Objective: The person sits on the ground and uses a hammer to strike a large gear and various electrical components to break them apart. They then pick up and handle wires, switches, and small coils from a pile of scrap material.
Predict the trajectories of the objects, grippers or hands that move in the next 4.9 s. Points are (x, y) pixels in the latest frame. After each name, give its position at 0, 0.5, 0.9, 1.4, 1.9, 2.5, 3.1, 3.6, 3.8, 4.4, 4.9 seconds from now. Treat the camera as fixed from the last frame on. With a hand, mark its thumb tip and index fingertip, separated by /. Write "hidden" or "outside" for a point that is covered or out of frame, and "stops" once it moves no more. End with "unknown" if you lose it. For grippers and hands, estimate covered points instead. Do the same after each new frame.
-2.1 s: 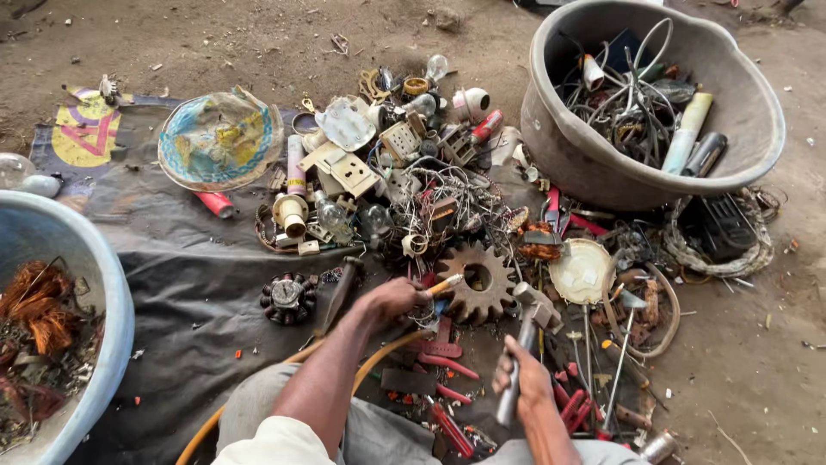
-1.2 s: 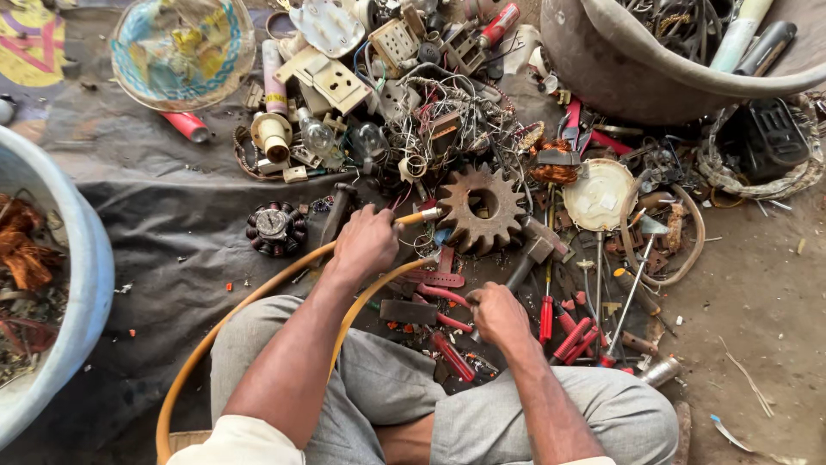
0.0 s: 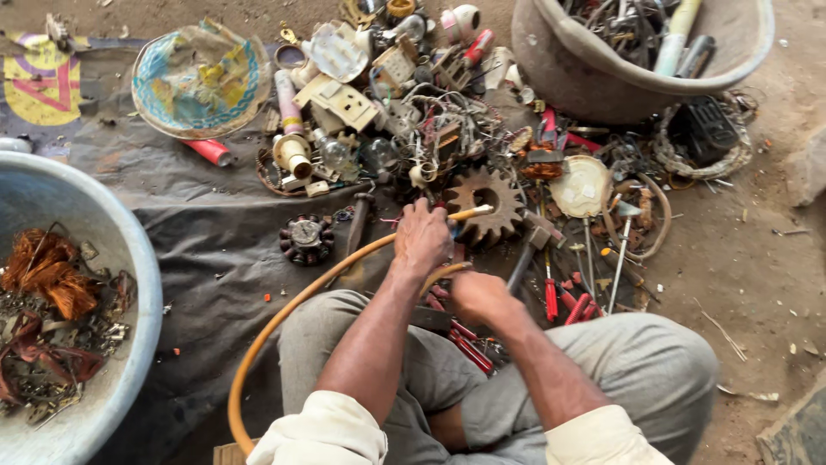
metal-handled hammer: (525, 261) (525, 261) (501, 270) (512, 255) (474, 234) (522, 219) (533, 218) (511, 216) (484, 215) (480, 217) (503, 243)
orange rubber hose: (299, 300) (295, 312) (344, 290) (336, 289) (250, 371) (257, 359) (258, 364) (256, 296) (278, 300) (296, 304) (291, 298)
left hand: (451, 221)/(441, 220) (444, 236)/(433, 232) (441, 235)/(428, 247) (430, 234)/(426, 246) (434, 235)/(433, 247) (434, 224)/(445, 221) (432, 227)/(441, 217) (421, 222)/(418, 230) (421, 219)/(419, 233) (424, 221)/(417, 228) (420, 212)/(411, 220)
right hand: (457, 304)/(455, 297) (489, 279)/(495, 272) (484, 277)/(510, 263) (513, 238)/(506, 247) (481, 254)/(495, 236) (507, 238)/(513, 234) (519, 239)/(522, 234) (503, 240)/(506, 229) (482, 237)/(488, 227) (479, 234)/(487, 222) (487, 259)/(486, 260)

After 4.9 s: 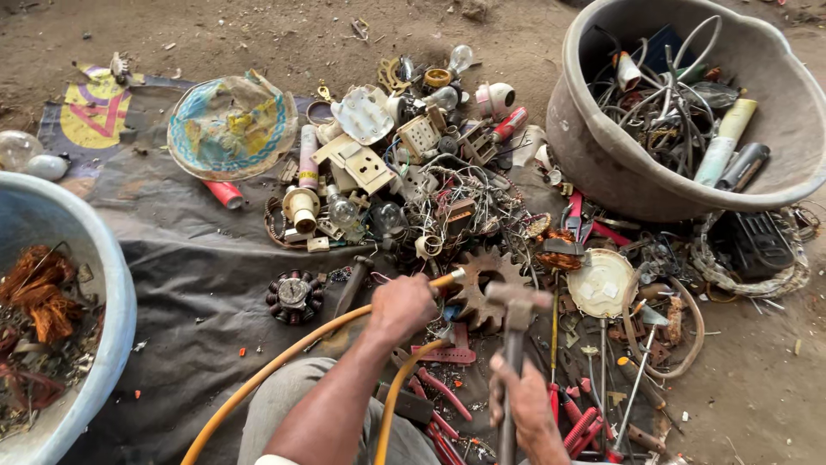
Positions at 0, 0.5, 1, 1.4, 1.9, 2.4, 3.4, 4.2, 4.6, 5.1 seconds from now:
metal-handled hammer: (514, 349) (480, 388) stops
orange rubber hose: (280, 360) (287, 352) (282, 351) (289, 350) (292, 367) (302, 363) (341, 354) (340, 363) stops
left hand: (432, 293)/(422, 298) (428, 257)/(418, 265) (425, 249)/(416, 255) (435, 252)/(425, 257) (432, 280)/(431, 278) (453, 303)/(443, 286) (466, 349)/(459, 345) (479, 331)/(461, 342) (488, 335)/(467, 347) (461, 310)/(442, 332)
right hand: (495, 360)/(496, 359) (472, 329)/(479, 323) (461, 247)/(470, 252) (478, 284)/(477, 277) (439, 347)/(428, 325) (371, 380)/(359, 341) (475, 337)/(477, 328) (502, 310)/(490, 311) (510, 310)/(497, 315) (491, 315)/(493, 329)

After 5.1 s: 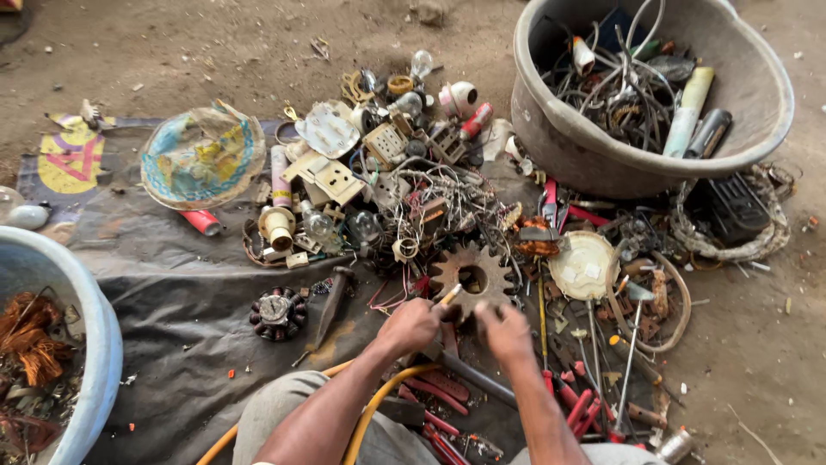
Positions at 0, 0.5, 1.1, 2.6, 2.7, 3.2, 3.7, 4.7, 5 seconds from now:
metal-handled hammer: (466, 372) (463, 376) (485, 295) (506, 300) (511, 299) (532, 312) (488, 306) (504, 341) (505, 330)
orange rubber hose: (333, 371) (237, 436) (240, 436) (247, 366) (251, 378) (272, 380) (283, 373) (302, 364) (324, 365)
left hand: (447, 305)/(432, 328) (444, 302)/(437, 311) (441, 295)/(436, 312) (432, 311)/(430, 315) (433, 314)/(431, 317) (431, 312)/(429, 318) (432, 309)/(429, 314) (437, 325)/(440, 319) (454, 347)/(449, 345)
right hand: (479, 306)/(483, 320) (468, 381)/(483, 382) (488, 301)/(491, 313) (506, 318)/(503, 335) (509, 321)/(506, 334) (511, 332)/(509, 325) (493, 317)/(493, 335) (498, 327)/(510, 310) (459, 339)/(459, 325)

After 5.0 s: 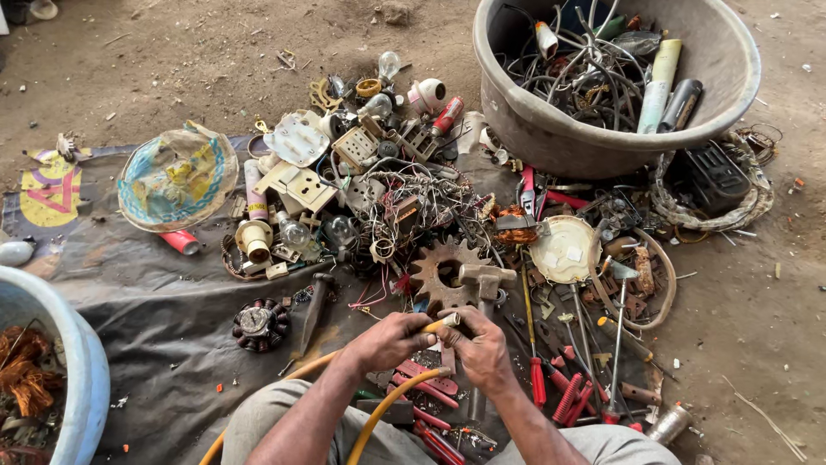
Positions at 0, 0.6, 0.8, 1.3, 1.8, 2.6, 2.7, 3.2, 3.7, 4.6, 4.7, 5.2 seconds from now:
metal-handled hammer: (484, 318) (488, 325) (482, 328) (463, 305) (486, 294) (470, 302) (476, 291) (482, 289) (499, 287) (470, 298) (495, 292) (473, 297)
orange rubber hose: (307, 368) (318, 374) (318, 376) (317, 379) (315, 374) (265, 391) (224, 376) (255, 380) (253, 387) (316, 368) (287, 374) (252, 387)
left hand: (436, 339)/(432, 338) (427, 306)/(418, 319) (425, 307)/(419, 321) (427, 309)/(420, 321) (425, 313)/(418, 321) (420, 306)/(412, 308) (417, 310)/(412, 313) (414, 313)/(414, 313) (422, 311)/(415, 313) (432, 305)/(425, 299) (429, 310)/(424, 296) (415, 312)/(414, 314)
right hand: (439, 331)/(438, 317) (484, 314)/(505, 310) (482, 313)/(473, 329) (463, 328)/(479, 304) (482, 311)/(492, 292) (468, 314)/(477, 302) (474, 316)/(482, 305) (477, 311)/(490, 292) (486, 314)/(497, 301) (480, 319)/(488, 313) (487, 312)/(491, 303) (474, 322)/(491, 295)

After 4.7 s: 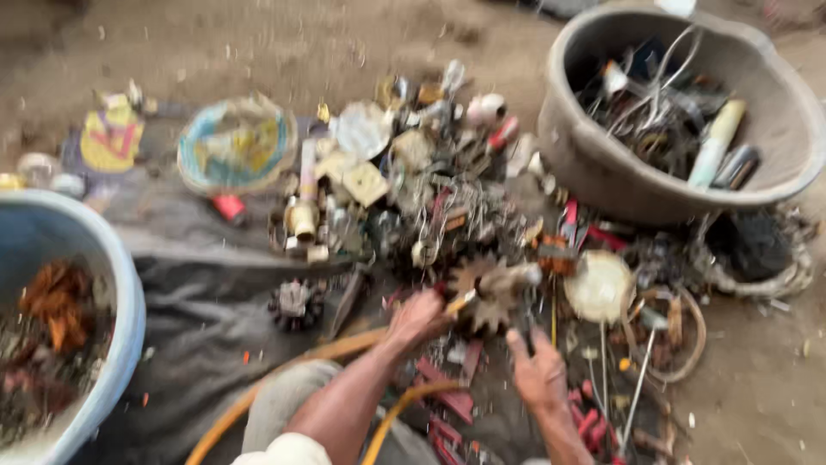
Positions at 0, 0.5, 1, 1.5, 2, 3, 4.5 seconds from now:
metal-handled hammer: (520, 310) (499, 312) (505, 316) (488, 313) (523, 362) (508, 351) (508, 351)
orange rubber hose: (303, 360) (268, 369) (272, 370) (332, 362) (264, 375) (200, 405) (178, 328)
left hand: (450, 318)/(445, 304) (435, 318)/(434, 321) (435, 320)/(431, 326) (453, 313)/(445, 310) (449, 312)/(438, 308) (440, 368)/(431, 367) (413, 306)/(392, 320)
right hand: (509, 329)/(513, 320) (496, 336)/(515, 312) (503, 333)/(517, 314) (494, 333)/(512, 307) (520, 350)/(512, 358) (453, 355)/(445, 361) (447, 369)/(444, 383)

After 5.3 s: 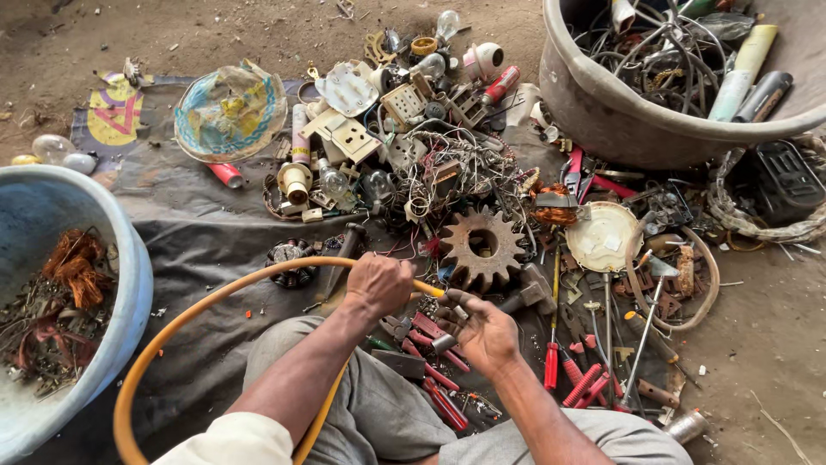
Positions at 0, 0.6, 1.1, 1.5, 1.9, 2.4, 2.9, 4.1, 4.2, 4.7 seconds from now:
orange rubber hose: (200, 306) (242, 316) (214, 306) (227, 342) (256, 370) (378, 406) (229, 299) (273, 347) (341, 385) (340, 387)
left hand: (413, 270)/(394, 281) (431, 280)/(407, 292) (415, 279)/(397, 289) (443, 303)/(444, 286) (419, 333)/(412, 298) (437, 314)/(458, 344) (296, 241)/(332, 258) (314, 264)/(375, 281) (370, 316)/(416, 325) (373, 307)/(413, 315)
right hand: (471, 300)/(450, 291) (465, 301)/(447, 302) (456, 298)/(444, 301) (460, 297)/(447, 297) (463, 307)/(450, 305) (456, 303)/(437, 303) (453, 301)/(434, 304) (442, 308)/(427, 313) (453, 301)/(436, 305) (445, 306)/(429, 315)

